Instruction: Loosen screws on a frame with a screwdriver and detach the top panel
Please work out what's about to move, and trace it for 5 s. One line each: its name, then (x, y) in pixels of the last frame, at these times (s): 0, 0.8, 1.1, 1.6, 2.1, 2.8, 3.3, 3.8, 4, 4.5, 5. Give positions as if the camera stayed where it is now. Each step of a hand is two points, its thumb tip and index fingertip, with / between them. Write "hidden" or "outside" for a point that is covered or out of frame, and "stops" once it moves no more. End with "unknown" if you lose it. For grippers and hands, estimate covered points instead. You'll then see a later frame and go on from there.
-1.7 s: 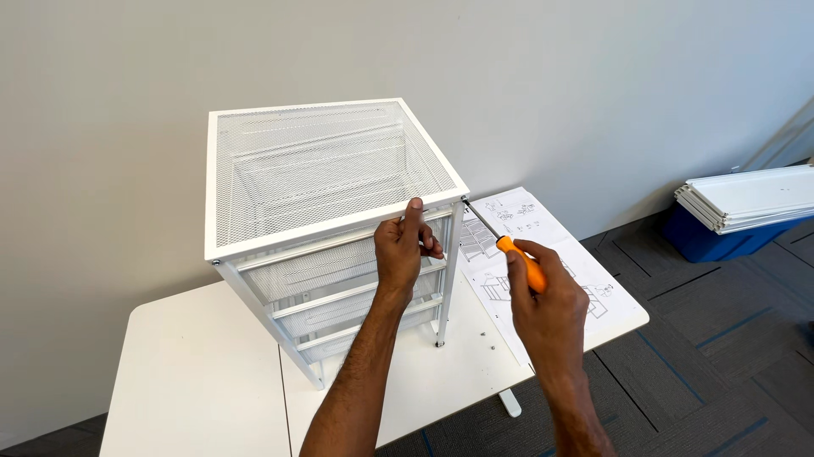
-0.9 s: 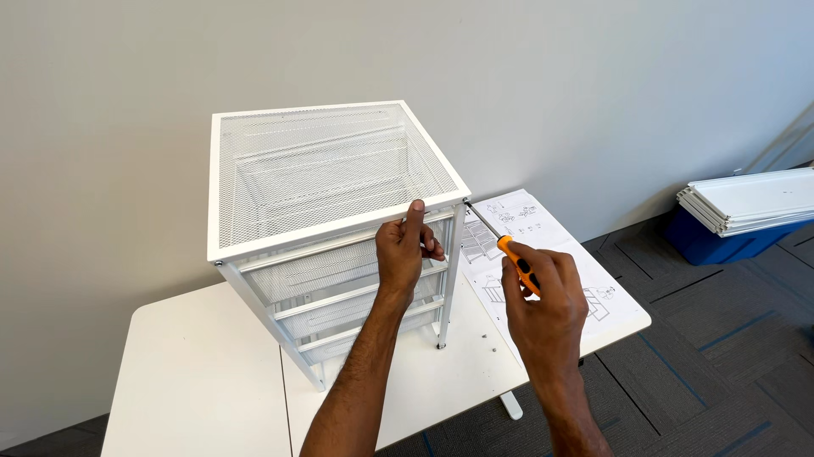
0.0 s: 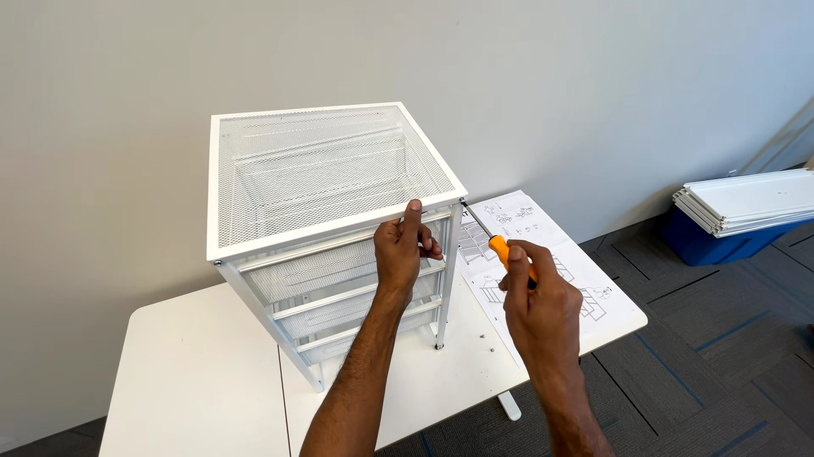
orange-handled screwdriver: (501, 248) (503, 243) (503, 244) (507, 249) (528, 282) (544, 352) (527, 344) (528, 343) (531, 343) (535, 361) (453, 379)
small metal screw: (464, 203) (466, 200) (466, 201) (467, 205) (482, 238) (509, 334) (494, 342) stops
left hand: (416, 200)/(429, 238) (415, 199)/(429, 238) (417, 199)/(429, 239) (417, 200)/(429, 239) (417, 204)/(425, 243) (473, 333)/(479, 339) (491, 352)/(489, 348) (492, 351)/(489, 345) (492, 350)/(490, 352) (452, 376)/(449, 378) (238, 354)/(229, 340)
right hand: (508, 255)/(512, 241) (505, 265)/(514, 238) (504, 266)/(515, 238) (509, 269)/(520, 244) (532, 298)/(537, 281) (548, 357)/(546, 351) (532, 348)/(528, 345) (535, 346)/(531, 344) (539, 347)/(534, 345) (548, 356)/(539, 364) (469, 380)/(458, 381)

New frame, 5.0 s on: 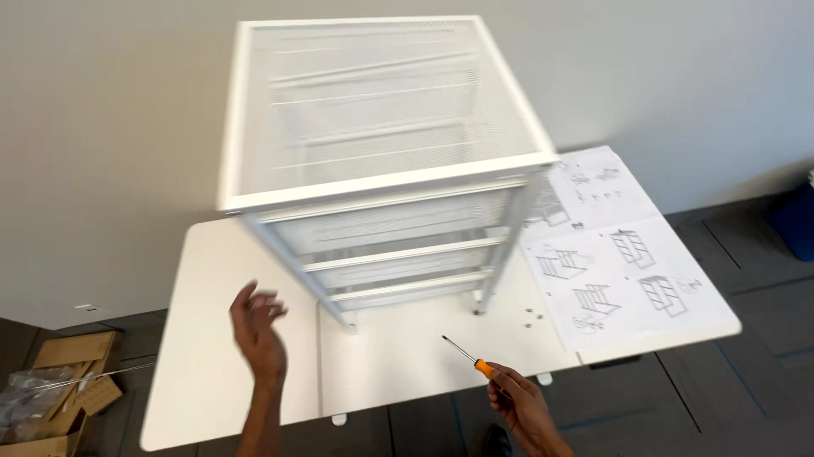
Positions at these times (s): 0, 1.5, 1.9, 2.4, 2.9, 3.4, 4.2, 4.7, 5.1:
orange-handled screwdriver: (481, 366) (218, 280) (207, 271) (212, 295) (211, 295) (213, 291) (204, 295) (206, 298) (216, 294)
left hand: (264, 305)/(257, 289) (293, 256)/(282, 247) (296, 252)/(286, 242) (295, 252)/(283, 243) (292, 250)/(282, 241) (296, 254)/(283, 249) (293, 250)/(283, 239) stops
right hand: (497, 372)/(486, 367) (224, 307)/(210, 288) (223, 313)/(210, 287) (209, 308)/(215, 282) (210, 307)/(205, 283) (224, 322)/(204, 299) (208, 318)/(198, 288) (218, 320)/(200, 291) (223, 317)/(216, 285)

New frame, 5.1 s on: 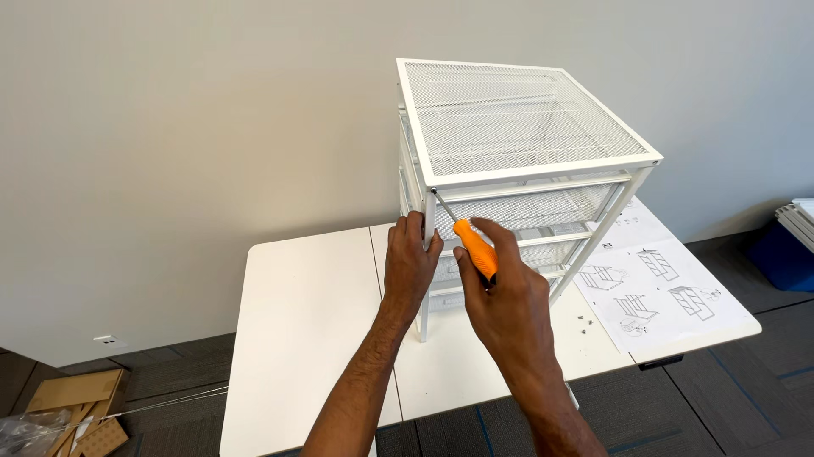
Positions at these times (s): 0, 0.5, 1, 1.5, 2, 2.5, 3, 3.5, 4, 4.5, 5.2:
right hand: (467, 256)/(471, 225) (474, 257)/(468, 231) (455, 258)/(455, 242) (478, 258)/(487, 226) (462, 264)/(459, 242) (456, 273)/(462, 238) (460, 261)/(464, 226) (461, 264)/(473, 231) (477, 263)/(467, 237) (452, 254)/(453, 233) (466, 255)/(454, 231)

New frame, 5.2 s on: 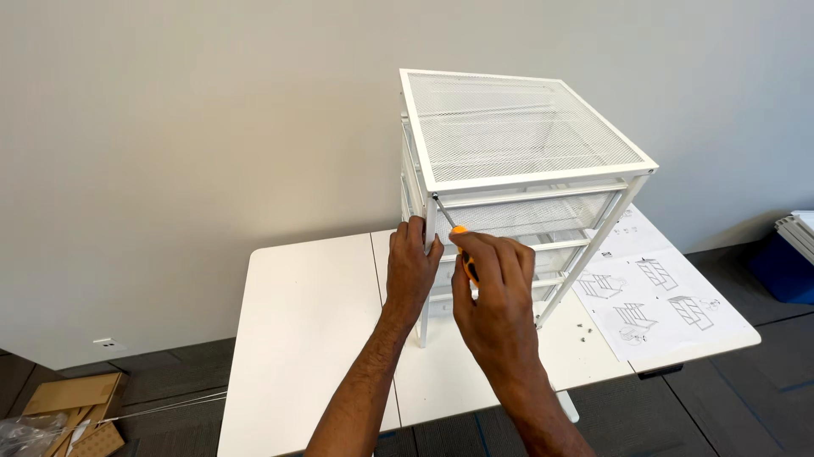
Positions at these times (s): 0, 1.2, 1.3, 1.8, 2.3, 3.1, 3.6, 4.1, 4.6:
orange-handled screwdriver: (459, 232) (465, 236) (467, 236) (471, 235) (473, 236) (613, 314) (621, 335) (615, 332) (649, 332)
small metal screw: (435, 197) (436, 192) (437, 193) (437, 194) (438, 196) (565, 280) (589, 321) (578, 332) (571, 327)
left hand: (433, 236)/(426, 226) (433, 236)/(425, 226) (433, 236)/(425, 225) (433, 236)/(426, 226) (434, 236)/(426, 226) (434, 329)/(428, 336) (566, 363)/(560, 357) (569, 337)/(569, 336) (570, 338)/(562, 334)
right hand: (466, 255)/(454, 231) (471, 255)/(463, 226) (466, 254)/(466, 227) (472, 248)/(475, 229) (476, 255)/(476, 235) (616, 323)/(615, 317) (624, 337)/(623, 335) (619, 335)/(618, 333) (655, 325)/(635, 329)

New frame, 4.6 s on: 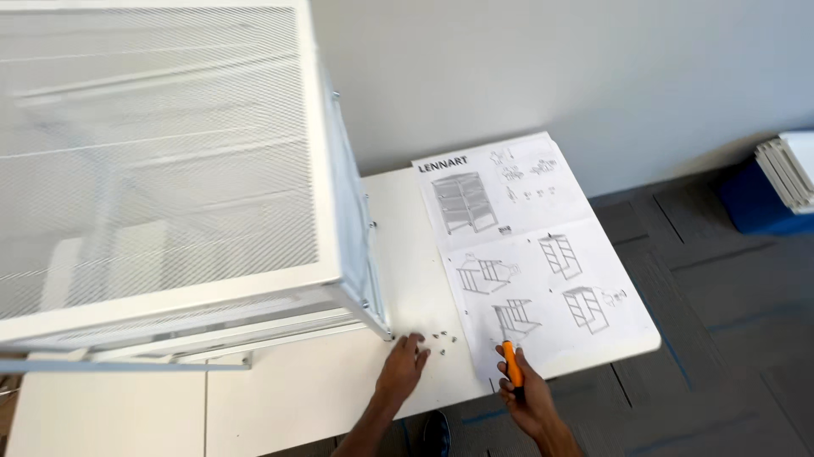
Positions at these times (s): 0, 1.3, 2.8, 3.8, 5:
orange-handled screwdriver: (509, 354) (402, 206) (436, 428) (203, 405) (409, 326)
white mesh top panel: (146, 159) (192, 95) (94, 342) (26, 426) outside
left hand: (426, 351)/(423, 341) outside outside outside/(2, 453) (70, 393)/(40, 350)
right hand: (515, 348)/(496, 347) (361, 196)/(374, 216) (382, 443)/(384, 418) (181, 423)/(204, 415) (377, 326)/(381, 296)

